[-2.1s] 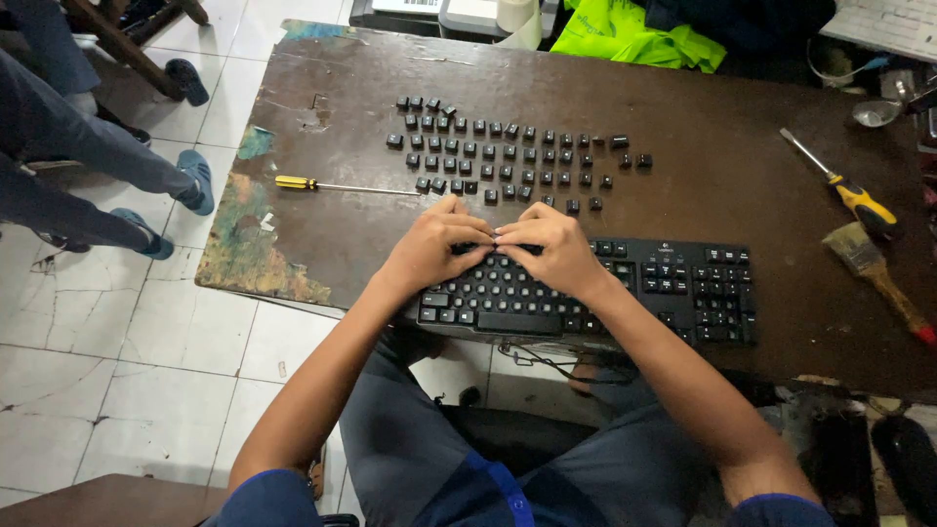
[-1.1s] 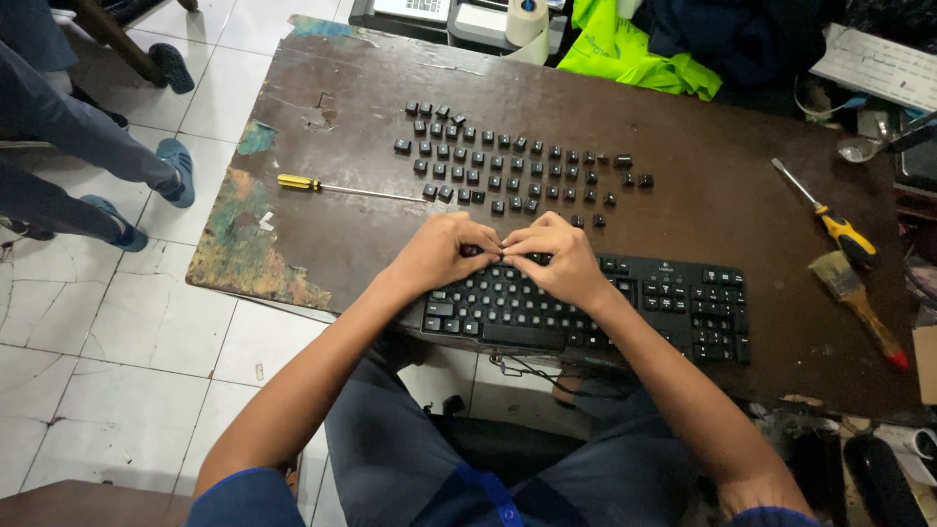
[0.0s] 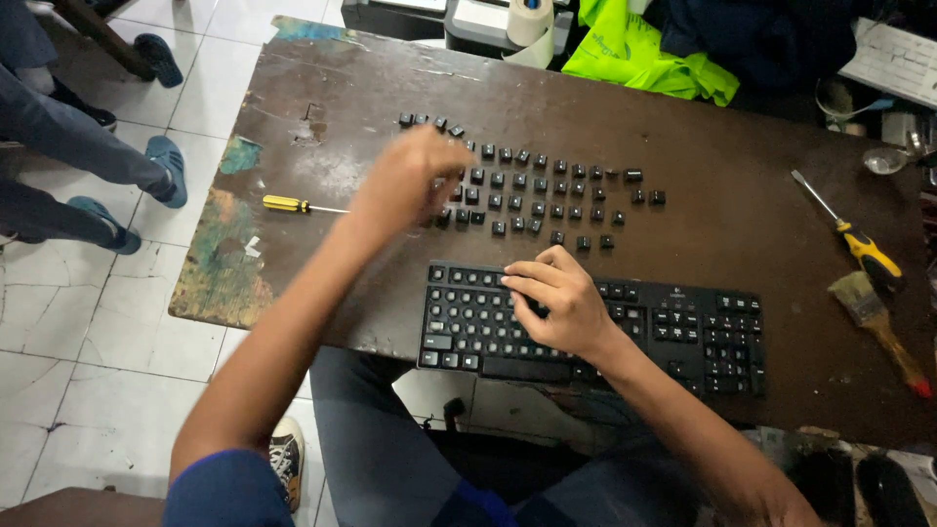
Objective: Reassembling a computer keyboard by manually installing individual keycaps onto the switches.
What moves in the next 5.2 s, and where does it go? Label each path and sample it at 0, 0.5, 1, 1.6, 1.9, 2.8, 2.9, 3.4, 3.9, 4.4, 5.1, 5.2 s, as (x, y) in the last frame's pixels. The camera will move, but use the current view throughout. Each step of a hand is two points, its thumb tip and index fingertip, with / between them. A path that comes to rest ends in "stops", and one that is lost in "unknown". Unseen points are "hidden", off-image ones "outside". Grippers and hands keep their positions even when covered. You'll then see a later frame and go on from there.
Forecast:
large screwdriver with yellow and black handle: (857, 243) (857, 243) (857, 243) (857, 243) (857, 243) (859, 241) (854, 237) (787, 215) (564, 293) (455, 255) (408, 249) (407, 249)
black keycap: (455, 132) hidden hidden (495, 265) (484, 286) hidden hidden hidden hidden hidden hidden hidden
left hand: (463, 173)/(466, 172) (465, 121)/(468, 116) (442, 117)/(451, 125) (491, 267)/(498, 250) (494, 296)/(491, 280) (505, 274)/(488, 283) (502, 277)/(483, 293) (558, 299)/(541, 242) (596, 332)/(587, 244) (424, 201)/(451, 200) (349, 224)/(393, 226) (342, 225)/(388, 226)
right hand: (513, 289)/(504, 285) (518, 287)/(511, 279) (519, 286)/(511, 279) (535, 269)/(529, 256) (539, 264)/(531, 260) (846, 244)/(892, 218) (852, 250)/(882, 225) (802, 250)/(801, 209) (602, 312)/(626, 260) (568, 297)/(573, 259) (562, 300)/(565, 268) (558, 301)/(561, 268)

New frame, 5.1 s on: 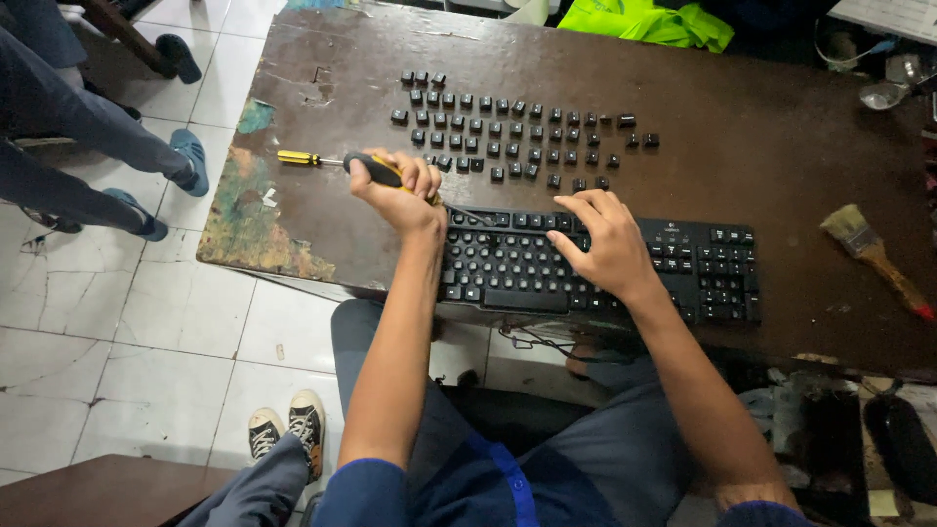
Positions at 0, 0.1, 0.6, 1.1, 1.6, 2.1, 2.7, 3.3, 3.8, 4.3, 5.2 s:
large screwdriver with yellow and black handle: (407, 186) (405, 187) (404, 195) (405, 198) (410, 203) (402, 204) (421, 223) stops
left hand: (351, 161)/(392, 162) (345, 162)/(387, 163) (351, 171)/(392, 170) (357, 174)/(392, 173) (354, 179)/(399, 177) (400, 191)/(402, 179) (450, 226)/(426, 219) stops
right hand: (555, 233)/(557, 201) (551, 234)/(552, 202) (503, 229)/(491, 218) (516, 234)/(493, 217) (520, 226)/(514, 211) (505, 232)/(500, 215) (510, 231)/(506, 216) (442, 298)/(436, 276) (537, 224)/(540, 208) (536, 218)/(534, 208) (531, 219)/(524, 205)

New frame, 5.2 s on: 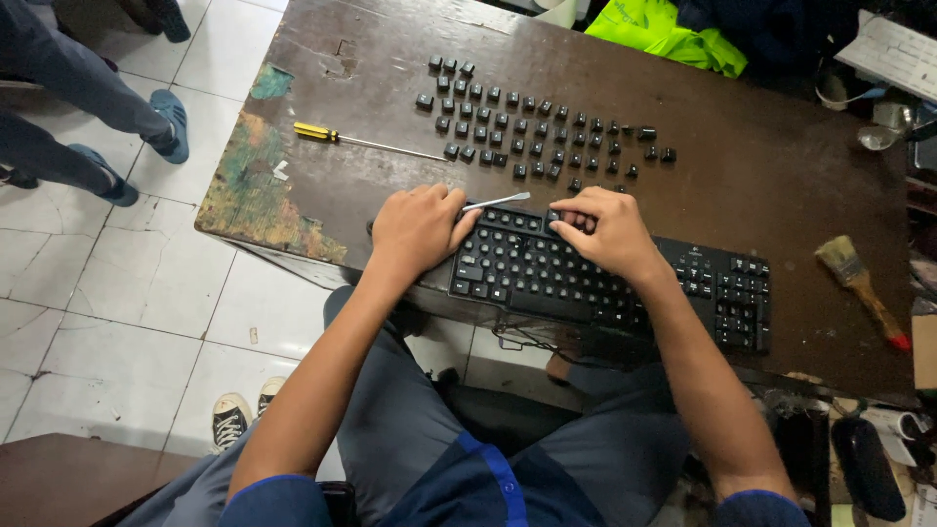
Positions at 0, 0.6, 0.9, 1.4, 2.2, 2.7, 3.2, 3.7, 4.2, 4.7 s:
right hand: (558, 223)/(553, 208) (538, 227)/(535, 212) (538, 222)/(534, 216) (539, 218)/(537, 219) (538, 225)/(534, 225) (537, 224)/(535, 224) (538, 223)/(537, 217) (537, 225)/(534, 219) (544, 240)/(533, 230) (532, 260)/(530, 247)

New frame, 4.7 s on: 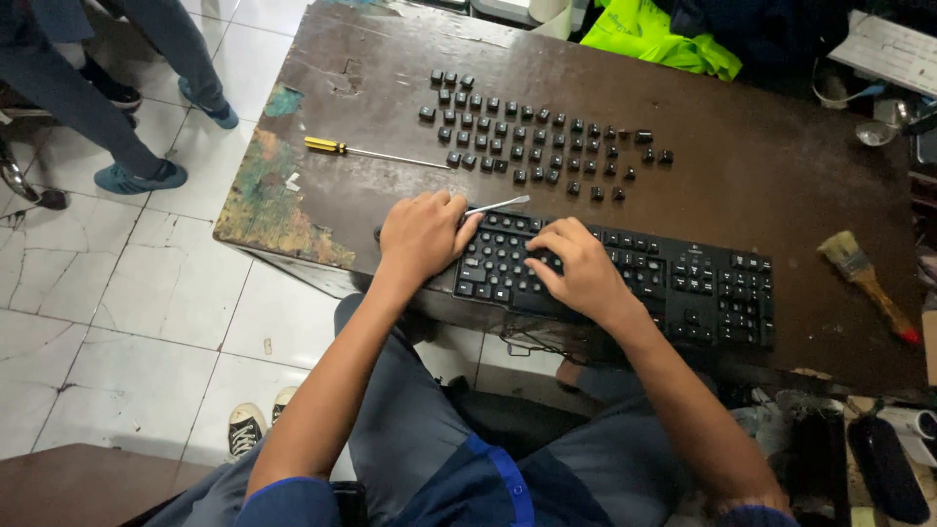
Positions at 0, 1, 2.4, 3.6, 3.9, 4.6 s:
black keycap: hidden hidden (537, 277) (550, 227) (540, 219) (527, 216)
left hand: (478, 220)/(453, 218) (477, 220)/(453, 218) (526, 284)/(529, 266) (546, 235)/(547, 219) (530, 237)/(542, 214) (522, 229)/(526, 211)
right hand: (532, 261)/(530, 249) (546, 267)/(543, 254) (555, 273)/(549, 275) (559, 245)/(553, 235) (547, 229)/(541, 223) (541, 221)/(537, 206)

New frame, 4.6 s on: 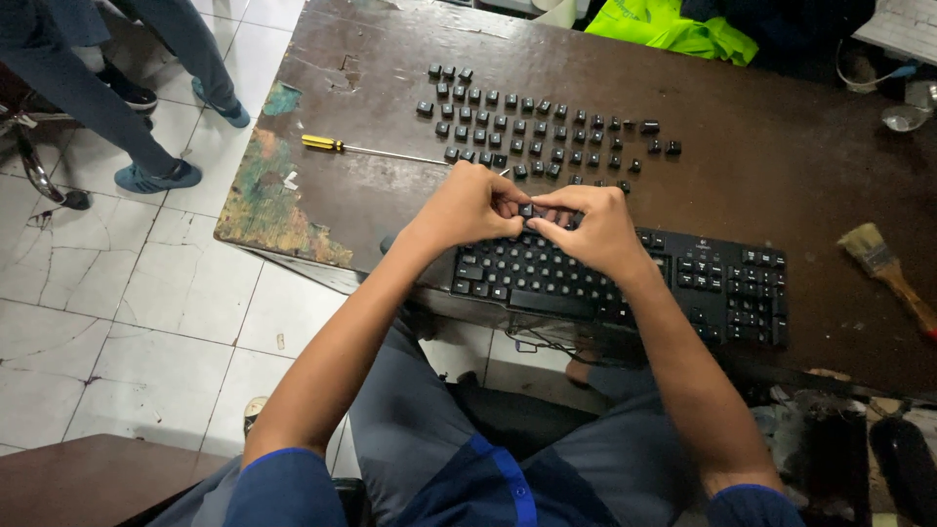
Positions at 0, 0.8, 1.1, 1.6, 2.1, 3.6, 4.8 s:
left hand: (521, 224)/(525, 206) (515, 220)/(520, 205) (516, 219)/(515, 205) (514, 227)/(511, 220) (512, 219)/(515, 214) (462, 202)/(469, 188) (451, 76)/(462, 81)
right hand: (539, 216)/(535, 201) (533, 215)/(532, 204) (529, 215)/(533, 204) (528, 225)/(531, 215) (527, 224)/(528, 219) (552, 204)/(545, 198) (551, 206)/(544, 200)

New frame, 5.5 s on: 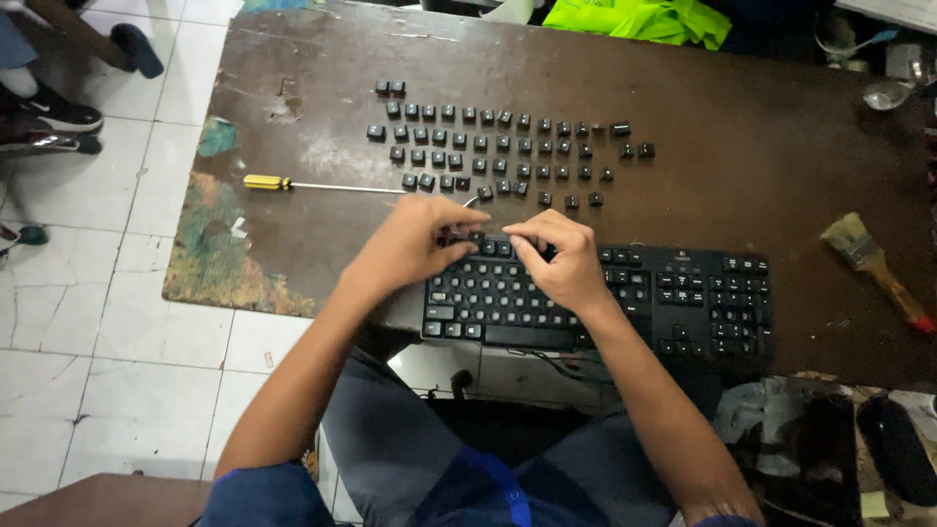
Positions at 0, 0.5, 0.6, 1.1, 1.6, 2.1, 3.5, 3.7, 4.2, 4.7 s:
black keycap: (468, 234) (469, 243) (471, 243) (473, 252) hidden hidden (485, 245) (485, 245) hidden hidden
black keycap: (398, 88) (398, 88) (398, 88) (398, 88) (398, 88) (405, 90) (467, 242) (469, 247) (477, 246) (477, 246)
left hand: (469, 247)/(486, 219) (470, 249)/(476, 229) (474, 246)/(479, 225) (470, 254)/(469, 254) (386, 116)/(391, 97) (385, 87)/(413, 84) (455, 263)/(469, 248) (454, 266)/(474, 242) (368, 101)/(380, 72) (381, 92)/(388, 76)
right hand: (515, 235)/(505, 232) (501, 254)/(487, 253) (502, 256)/(487, 253) (501, 259)/(486, 254) (507, 255)/(483, 239) (502, 254)/(488, 239) (499, 264)/(466, 246) (497, 266)/(477, 258) (499, 263)/(474, 241) (498, 263)/(475, 239)

